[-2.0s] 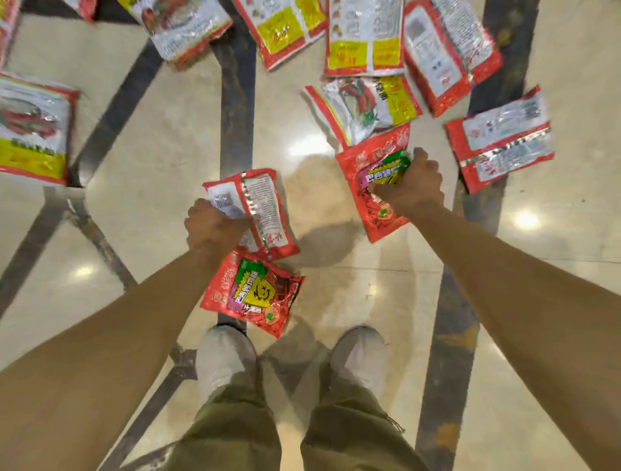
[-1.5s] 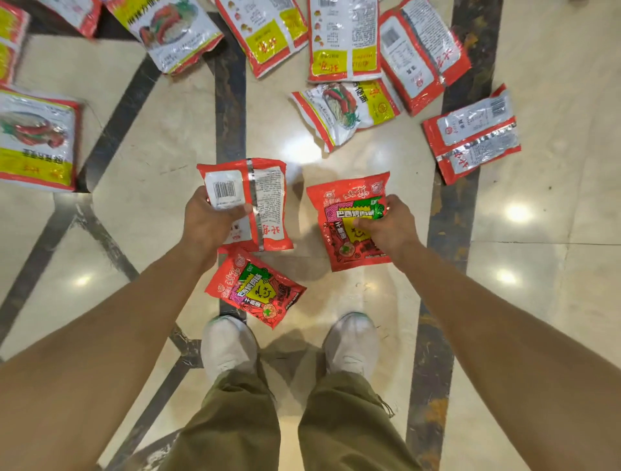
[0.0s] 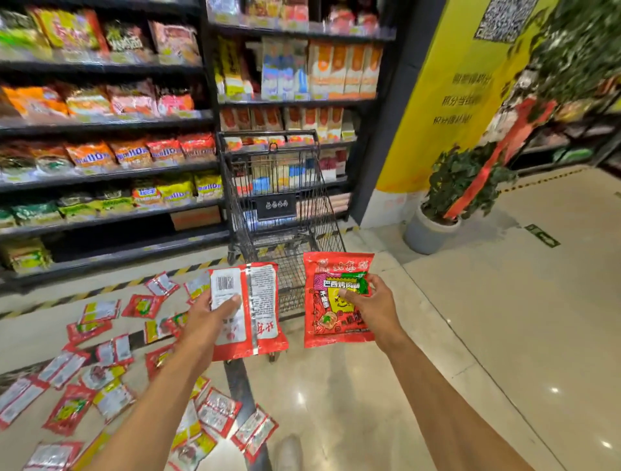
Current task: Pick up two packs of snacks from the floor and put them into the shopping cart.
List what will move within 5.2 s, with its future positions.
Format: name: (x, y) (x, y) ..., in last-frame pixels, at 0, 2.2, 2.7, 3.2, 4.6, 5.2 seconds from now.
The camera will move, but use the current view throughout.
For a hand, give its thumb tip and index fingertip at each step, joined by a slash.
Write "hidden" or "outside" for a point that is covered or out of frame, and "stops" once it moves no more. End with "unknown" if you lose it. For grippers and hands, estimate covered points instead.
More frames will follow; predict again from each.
red snack pack with white back label: (247, 310) (260, 246) stops
red snack pack with yellow cartoon face: (339, 298) (297, 237) stops
red snack pack with white back label: (254, 431) (254, 431) (254, 431) (254, 431) (254, 431) (236, 454)
left hand: (239, 298)/(236, 289) (259, 233)/(247, 237) (271, 204)/(259, 199) (209, 256)/(181, 250) (221, 462)/(198, 466) outside
right hand: (340, 292)/(354, 279) (299, 233)/(303, 233) (283, 197)/(288, 197) (233, 222)/(235, 215) (241, 437)/(234, 420) (238, 454)/(238, 447)

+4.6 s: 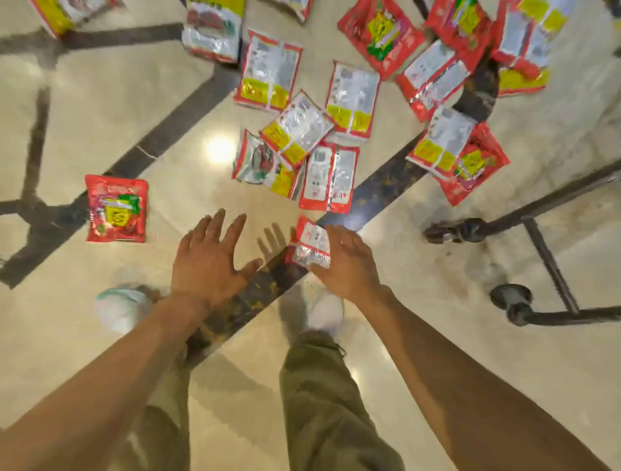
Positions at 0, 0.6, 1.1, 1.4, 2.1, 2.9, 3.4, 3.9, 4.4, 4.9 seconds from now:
red snack pack with white back label: (311, 245) (293, 242) (179, 198) (177, 209) (186, 189) hidden hidden hidden hidden outside
red snack pack with yellow cartoon face: (116, 208) (116, 208) (116, 208) (118, 209) (29, 173) hidden hidden hidden hidden outside
left hand: (259, 255)/(241, 210) (222, 251)/(214, 218) (97, 220)/(77, 189) (112, 215)/(85, 205) (15, 176)/(18, 160) unknown
right hand: (308, 264)/(329, 231) (287, 248)/(295, 241) (144, 199)/(150, 188) (145, 212)/(152, 204) (143, 187)/(154, 172) unknown

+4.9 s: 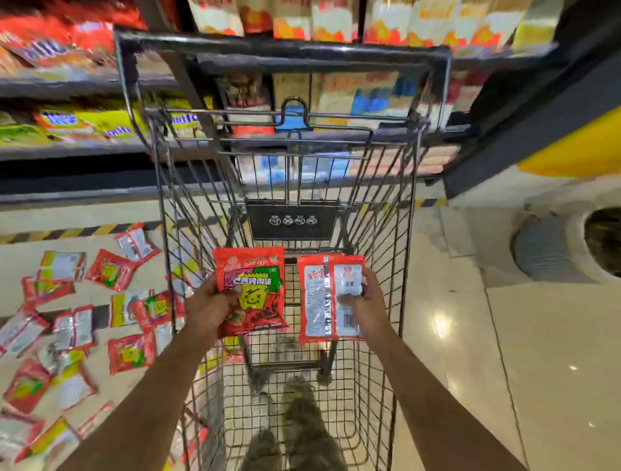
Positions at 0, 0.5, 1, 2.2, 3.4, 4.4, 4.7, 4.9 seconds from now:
red snack pack with white back label: (332, 297) (322, 280) (318, 277) (315, 291) stops
left hand: (239, 293)/(237, 282) (246, 277)/(232, 266) (237, 287)/(218, 261) outside outside (145, 437)/(128, 437) (146, 433)/(135, 433) (135, 447)/(132, 442)
right hand: (343, 306)/(348, 277) (323, 277)/(330, 268) (326, 267)/(333, 263) outside outside (166, 439)/(184, 410) (170, 432)/(183, 419) (168, 439)/(175, 430)

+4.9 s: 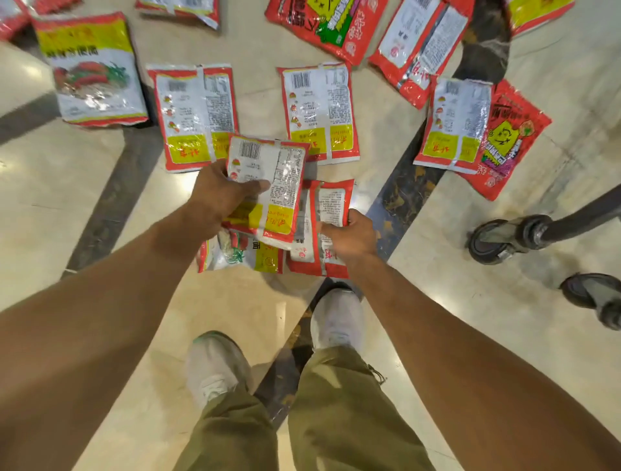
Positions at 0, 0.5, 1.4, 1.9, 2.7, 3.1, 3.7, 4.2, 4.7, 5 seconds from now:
white and yellow noodle pack with red edges: (266, 190) hidden hidden hidden hidden hidden outside outside outside outside
red snack pack with white back label: (320, 228) hidden hidden hidden hidden hidden outside outside outside outside

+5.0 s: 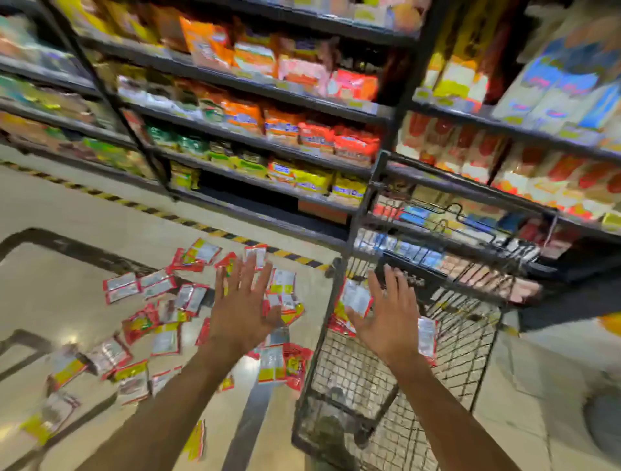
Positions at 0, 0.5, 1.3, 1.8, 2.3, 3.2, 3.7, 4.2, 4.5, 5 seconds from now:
white and yellow noodle pack with red edges: (165, 380) (165, 380) (165, 380) (165, 380) (171, 385) (95, 376) outside (44, 366) (178, 367) (371, 306)
white and yellow noodle pack with red edges: (225, 382) (225, 382) (225, 382) (225, 382) (219, 370) (178, 364) (141, 325) (225, 354) (351, 402) (485, 356)
left hand: (278, 304)/(266, 266) outside (100, 406)/(87, 381) (167, 391)/(154, 387) (174, 384)/(163, 386) (95, 380)/(95, 370) outside (6, 401)/(22, 354) (148, 400)/(161, 357) (365, 306)/(366, 287)
right hand: (346, 307)/(369, 274) (123, 429)/(155, 357) (139, 378)/(167, 343) (195, 376)/(213, 355) (212, 371)/(224, 367) (175, 367)/(179, 351) (123, 337)/(144, 303) (225, 386)/(234, 341) (357, 439)/(378, 397) (501, 375)/(516, 344)

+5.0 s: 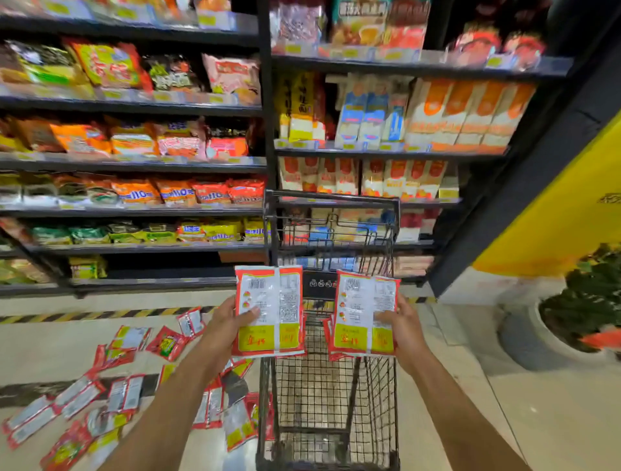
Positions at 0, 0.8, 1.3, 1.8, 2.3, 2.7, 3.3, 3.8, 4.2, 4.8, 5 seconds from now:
white and yellow noodle pack with red edges: (270, 311) (293, 313) (289, 323) (288, 324) (288, 324) (288, 324) (288, 324) hidden hidden hidden hidden
white and yellow noodle pack with red edges: (365, 314) (354, 324) (351, 329) (348, 325) (348, 325) (348, 325) (348, 325) hidden hidden hidden hidden
left hand: (261, 311)/(259, 297) (291, 305)/(283, 308) (286, 313)/(277, 314) (296, 313)/(289, 290) (213, 343)/(195, 320) outside outside outside outside outside outside
right hand: (373, 321)/(376, 295) (359, 315)/(361, 311) (358, 320)/(363, 318) (340, 311)/(348, 295) (263, 317)/(274, 286) outside/(84, 420) outside outside outside outside outside

